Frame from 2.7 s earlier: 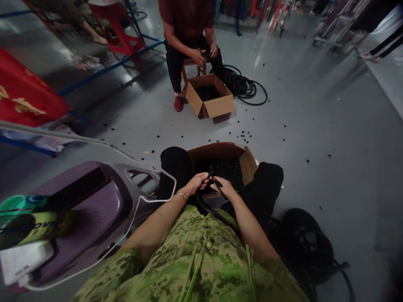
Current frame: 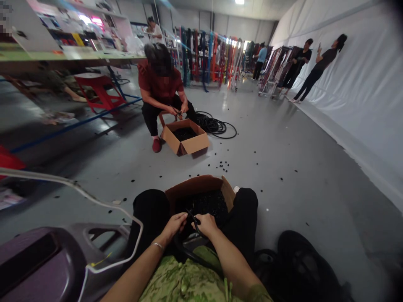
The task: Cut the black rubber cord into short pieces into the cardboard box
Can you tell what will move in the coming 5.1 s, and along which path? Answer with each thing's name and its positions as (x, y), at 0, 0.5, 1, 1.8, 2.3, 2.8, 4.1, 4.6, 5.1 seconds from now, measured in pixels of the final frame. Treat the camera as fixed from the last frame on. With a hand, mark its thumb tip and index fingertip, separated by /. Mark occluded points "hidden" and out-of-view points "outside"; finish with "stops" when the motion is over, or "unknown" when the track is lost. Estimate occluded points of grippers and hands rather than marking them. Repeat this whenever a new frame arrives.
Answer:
black-handled scissors: (195, 221) (195, 220) (194, 219) (195, 218) (195, 219) (195, 218) (199, 215) (200, 231) (195, 209)
left hand: (190, 213)/(187, 220) (189, 213)/(189, 218) (190, 214)/(190, 218) (190, 213)/(192, 214) (186, 216)/(188, 213) (187, 217)/(187, 216) (184, 211)/(183, 217) (173, 212)/(173, 214) (174, 212)/(175, 214)
right hand: (193, 224)/(194, 222) (194, 223)/(195, 219) (191, 224)/(191, 219) (192, 224)/(190, 216) (192, 225)/(191, 221) (191, 224)/(191, 221) (198, 221)/(200, 217) (202, 242)/(198, 231) (199, 212)/(199, 207)

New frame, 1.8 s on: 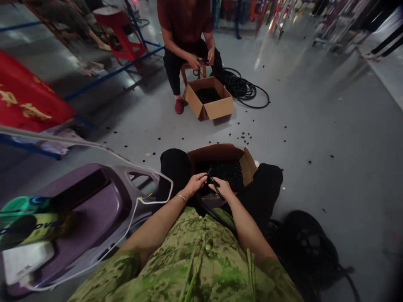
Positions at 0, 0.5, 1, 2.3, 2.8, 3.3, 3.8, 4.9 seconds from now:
black-handled scissors: (213, 181) (213, 182) (213, 182) (217, 180) (217, 193) (214, 174) (214, 174) (300, 197)
black rubber cord: (199, 198) (198, 200) (197, 200) (197, 197) (199, 198) (198, 197) (198, 196) (218, 208)
cardboard box with blue printed side: (220, 169) (220, 169) (220, 169) (220, 169) (223, 177) (224, 168) (219, 159) (220, 139)
left hand: (209, 176)/(210, 177) (205, 178)/(207, 176) (206, 179)/(206, 178) (204, 174)/(203, 178) (194, 172)/(194, 174) (195, 172)/(195, 174) (198, 173)/(198, 174) (225, 189)/(225, 181)
right hand: (210, 185)/(209, 178) (210, 187)/(209, 183) (210, 186)/(209, 183) (216, 184)/(217, 181) (218, 201)/(215, 192) (217, 177)/(217, 173) (216, 180)/(216, 174) (302, 193)/(297, 186)

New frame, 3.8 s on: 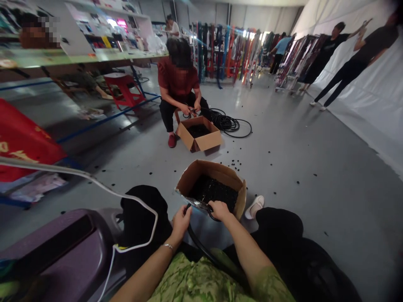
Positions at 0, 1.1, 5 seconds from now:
black-handled scissors: (207, 206) (289, 220) hidden
black rubber cord: (192, 234) (213, 244) (231, 222)
cardboard box with blue printed side: (211, 190) (210, 172) (255, 185)
left hand: (191, 208)/(191, 209) (218, 222)/(218, 212) (232, 194)/(236, 198)
right hand: (210, 213)/(210, 206) (289, 215)/(284, 208) unknown

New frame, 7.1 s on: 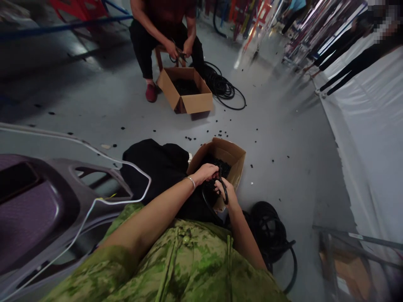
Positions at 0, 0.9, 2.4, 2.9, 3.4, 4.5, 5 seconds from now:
right hand: (216, 182)/(214, 179) (213, 186)/(212, 188) (216, 185)/(215, 183) stops

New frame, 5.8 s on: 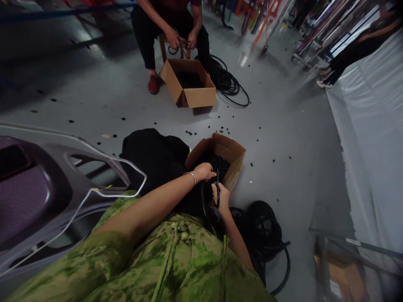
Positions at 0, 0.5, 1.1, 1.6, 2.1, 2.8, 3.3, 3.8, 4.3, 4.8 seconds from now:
left hand: (215, 175)/(213, 178) (214, 176)/(213, 179) (217, 172)/(216, 175) (220, 172)/(220, 175) (220, 173)/(219, 177) (218, 173)/(218, 175) (220, 171)/(218, 175) (221, 170)/(217, 174) (224, 167)/(218, 172) (220, 165)/(218, 172)
right hand: (213, 184)/(212, 185) (214, 182)/(213, 184) (215, 184)/(213, 181) (217, 184)/(217, 178) (216, 182)/(215, 178) (216, 182)/(214, 182) unknown

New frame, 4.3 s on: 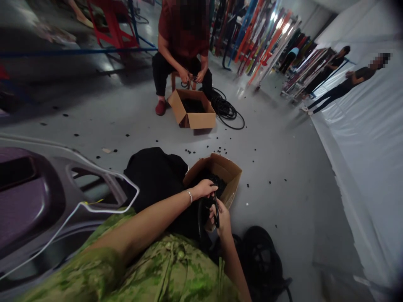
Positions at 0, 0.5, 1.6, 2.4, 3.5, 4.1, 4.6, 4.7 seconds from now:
left hand: (220, 187)/(214, 192) (217, 184)/(215, 191) (219, 189)/(214, 195) (212, 192)/(211, 196) (217, 191)/(215, 195) stops

